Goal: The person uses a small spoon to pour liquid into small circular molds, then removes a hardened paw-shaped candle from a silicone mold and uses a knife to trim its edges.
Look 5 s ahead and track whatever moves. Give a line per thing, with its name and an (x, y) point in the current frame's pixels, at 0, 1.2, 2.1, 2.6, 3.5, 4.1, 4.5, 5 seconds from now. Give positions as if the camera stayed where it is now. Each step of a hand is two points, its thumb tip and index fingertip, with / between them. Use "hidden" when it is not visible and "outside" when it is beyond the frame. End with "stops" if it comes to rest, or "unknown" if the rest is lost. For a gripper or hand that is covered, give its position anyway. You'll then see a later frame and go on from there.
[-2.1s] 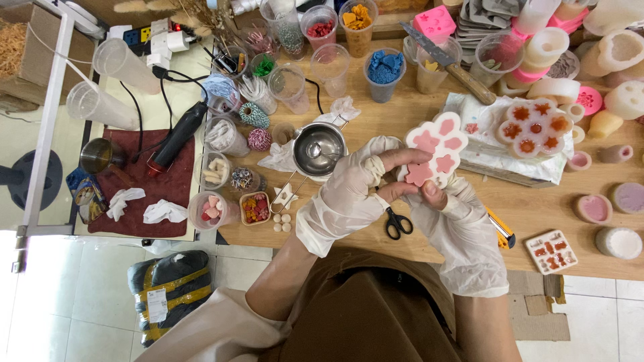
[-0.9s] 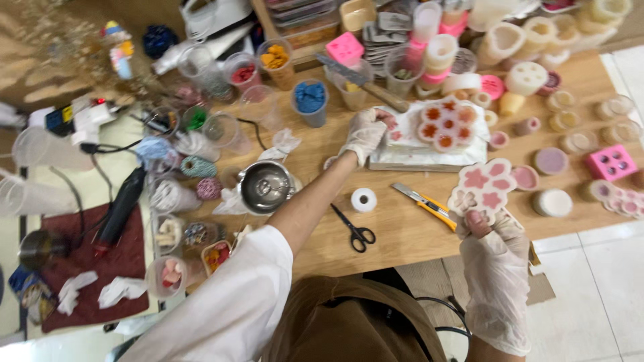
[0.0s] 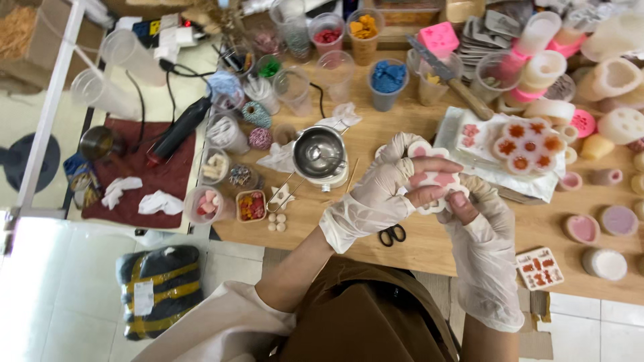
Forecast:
white silicone flower mold: (433, 178) (456, 198) (531, 222) (476, 196) (438, 179) (443, 177) (443, 174) (434, 176)
pink wax flower: (441, 179) (441, 145) (480, 120) (480, 132) stops
crumbly pink wax flower: hidden (439, 195) (515, 215) (459, 187) (428, 182) (432, 180) (427, 176) (421, 177)
pink wax petal: hidden (441, 178) (523, 198) (494, 184) (434, 154) (433, 152) (433, 151) (425, 153)
pink wax petal: hidden (456, 182) (540, 208) (511, 193) (449, 163) (454, 162) (449, 159) (441, 160)
left hand: (424, 169)/(429, 157) (452, 145)/(448, 138) (482, 120)/(485, 109) (469, 212)/(486, 173) (435, 209)/(436, 159) (432, 208)/(441, 158) (429, 203)/(434, 162) (425, 200)/(426, 162)
right hand: (460, 193)/(458, 178) (482, 213)/(484, 205) (558, 240)/(552, 238) (502, 200)/(493, 184) (443, 201)/(434, 161) (445, 199)/(440, 159) (443, 194)/(440, 161) (435, 196)/(434, 159)

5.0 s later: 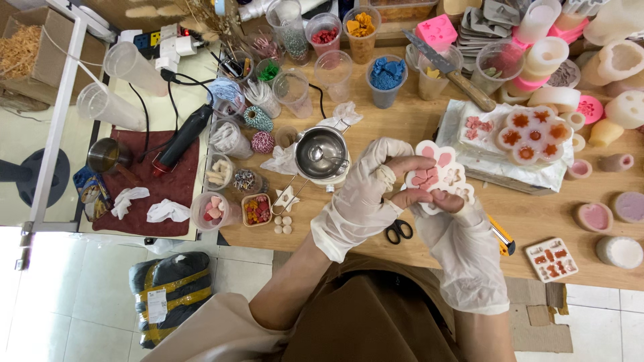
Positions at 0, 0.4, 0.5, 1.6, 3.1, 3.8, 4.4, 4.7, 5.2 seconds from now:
white silicone flower mold: (438, 176) (429, 168) (427, 171) (404, 171) (362, 167) (298, 172) (331, 161) (357, 153) (365, 155)
crumbly pink wax flower: (425, 177) (413, 168) (412, 172) (392, 184) (367, 179) (315, 180) hidden hidden hidden
pink wax petal: (428, 152) (419, 145) (414, 149) hidden hidden hidden hidden hidden hidden
pink wax petal: (445, 159) (434, 152) (430, 154) (386, 164) hidden hidden (315, 157) (349, 148) (367, 148)
left hand: (428, 201)/(429, 161) (416, 190)/(413, 152) (400, 181)/(385, 159) (384, 169)/(398, 176) (363, 168)/(352, 150) (297, 173)/(291, 166) (311, 163)/(308, 157) (341, 150)/(344, 143) (361, 151)/(356, 140)
right hand: (438, 196)/(437, 158) (427, 185)/(425, 164) (424, 191)/(424, 164) (416, 187)/(431, 147) (369, 193)/(371, 175) (318, 173)/(317, 169) (361, 158)/(355, 153) (358, 184)/(351, 159) (367, 186)/(370, 175)

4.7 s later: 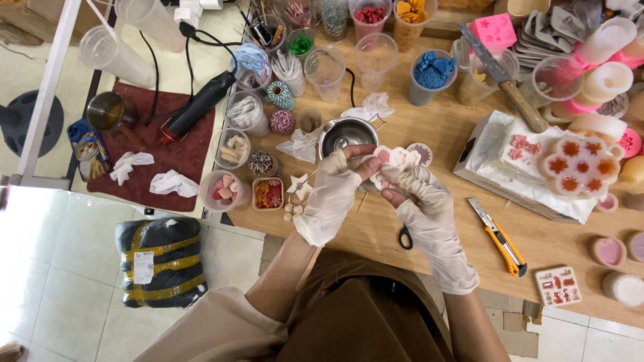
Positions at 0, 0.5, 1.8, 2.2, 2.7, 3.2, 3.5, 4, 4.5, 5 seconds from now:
white silicone flower mold: (392, 164) (399, 166) (397, 172) (395, 168) (318, 202) (169, 263) (177, 248) (292, 161) (342, 158) (379, 187)
crumbly pink wax flower: hidden hidden (411, 188) (420, 186) (394, 177) (292, 178) (296, 177) hidden hidden hidden
pink wax petal: (383, 156) (402, 159) (398, 161) (396, 156) (302, 196) (151, 268) (159, 251) (278, 152) (329, 149) (363, 180)
left hand: (375, 159)/(377, 149) (397, 162)/(390, 147) (392, 165)/(388, 148) (391, 162)/(385, 144) (299, 202)/(296, 194) (147, 273)/(152, 266) (151, 260)/(160, 252) (269, 160)/(273, 151) (326, 154)/(327, 146) (360, 187)/(353, 177)
right hand: (389, 198)/(386, 171) (397, 199)/(403, 189) (404, 198)/(402, 179) (408, 188)/(407, 175) (402, 159)/(395, 171) (293, 158)/(277, 164) (306, 160)/(287, 165) (468, 192)/(456, 207) (573, 228)/(553, 256) (580, 200)/(550, 186)

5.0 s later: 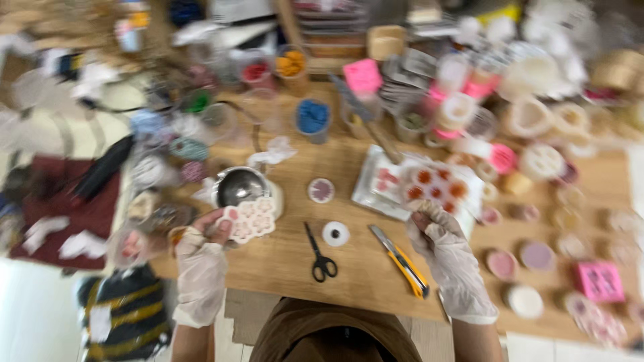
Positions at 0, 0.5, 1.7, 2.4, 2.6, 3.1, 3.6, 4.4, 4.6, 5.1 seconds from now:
white silicone flower mold: (250, 219) (213, 218) (281, 208) (294, 215) (292, 214) (297, 219) (293, 228) (287, 239) (291, 235) (357, 255)
pink wax petal: hidden hidden hidden hidden hidden (284, 199) (274, 207) (313, 196) (321, 193) (338, 188)
pink wax petal: (232, 214) (196, 217) hidden (291, 201) (291, 195) (298, 199) (295, 205) (325, 225) (332, 229) (347, 240)
left hand: (225, 221)/(225, 211) (193, 227)/(191, 217) (269, 191)/(276, 186) (277, 186)/(291, 190) (276, 183)/(289, 186) (302, 221)/(296, 187) (293, 218)/(288, 194) (285, 222)/(277, 207) (280, 209)/(278, 199) (342, 186)/(344, 181)
right hand: (428, 221)/(411, 209) (347, 133)/(337, 138) (280, 203)/(282, 194) (303, 207)/(298, 200) (304, 199)/(297, 199) (311, 200)/(302, 201) (309, 213)/(304, 208) (303, 216)/(296, 214) (305, 213)/(301, 212) (369, 248)/(367, 243)

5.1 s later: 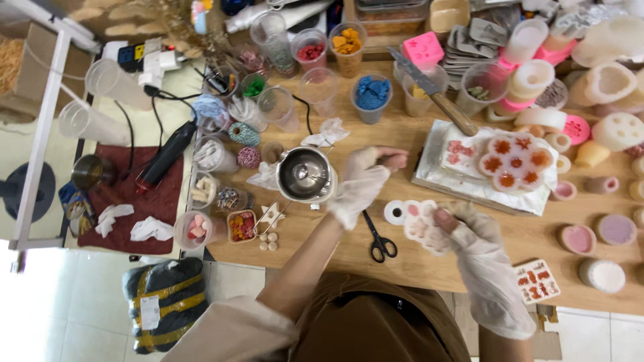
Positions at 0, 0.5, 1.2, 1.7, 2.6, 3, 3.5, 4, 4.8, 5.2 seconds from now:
white silicone flower mold: (427, 225) (496, 233) (489, 211) (458, 212) (440, 216) (442, 218) (440, 224) (455, 205) (436, 232) (442, 227)
pink wax petal: (396, 161) (468, 149) (471, 151) (471, 151) (471, 151) (471, 151) (471, 151) (471, 151) (471, 151) hidden
pink wax petal: (414, 210) (493, 213) (476, 200) (461, 189) (436, 188) (439, 194) hidden hidden (380, 195) hidden
left hand: (402, 157)/(403, 153) (466, 154)/(473, 146) (501, 214)/(517, 181) (474, 212)/(481, 177) (450, 203)/(449, 177) (449, 213)/(451, 181) (450, 207)/(449, 184) (424, 176)/(457, 182) (375, 179)/(390, 184) (415, 168)/(428, 174)
right hand: (441, 216)/(435, 213) (525, 221)/(513, 222) (516, 200)/(497, 191) (480, 198)/(467, 193) (453, 200)/(442, 191) (455, 205)/(440, 199) (451, 207)/(438, 205) (456, 220)/(454, 202) (438, 229)/(443, 211) (458, 143)/(471, 127)

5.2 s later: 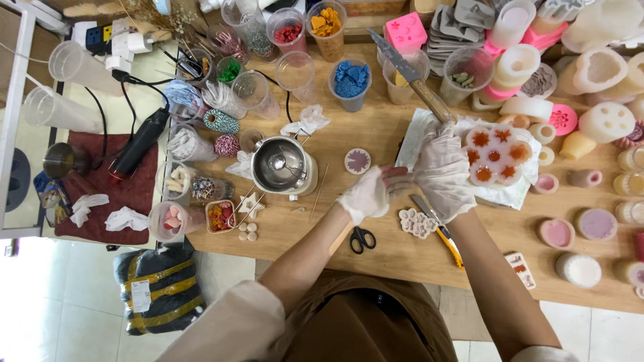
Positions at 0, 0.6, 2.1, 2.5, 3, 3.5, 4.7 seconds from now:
left hand: (388, 163)/(401, 169) (399, 148)/(409, 152) (186, 254)/(190, 240) (186, 249)/(201, 239) (207, 225)/(222, 226) (198, 223)/(247, 218) (332, 181)/(347, 177)
right hand: (430, 138)/(444, 121) (406, 162)/(401, 152) (289, 245)/(289, 229) (240, 259)/(242, 244) (233, 259)/(238, 239) (193, 233)/(208, 185) (607, 224)/(634, 210)

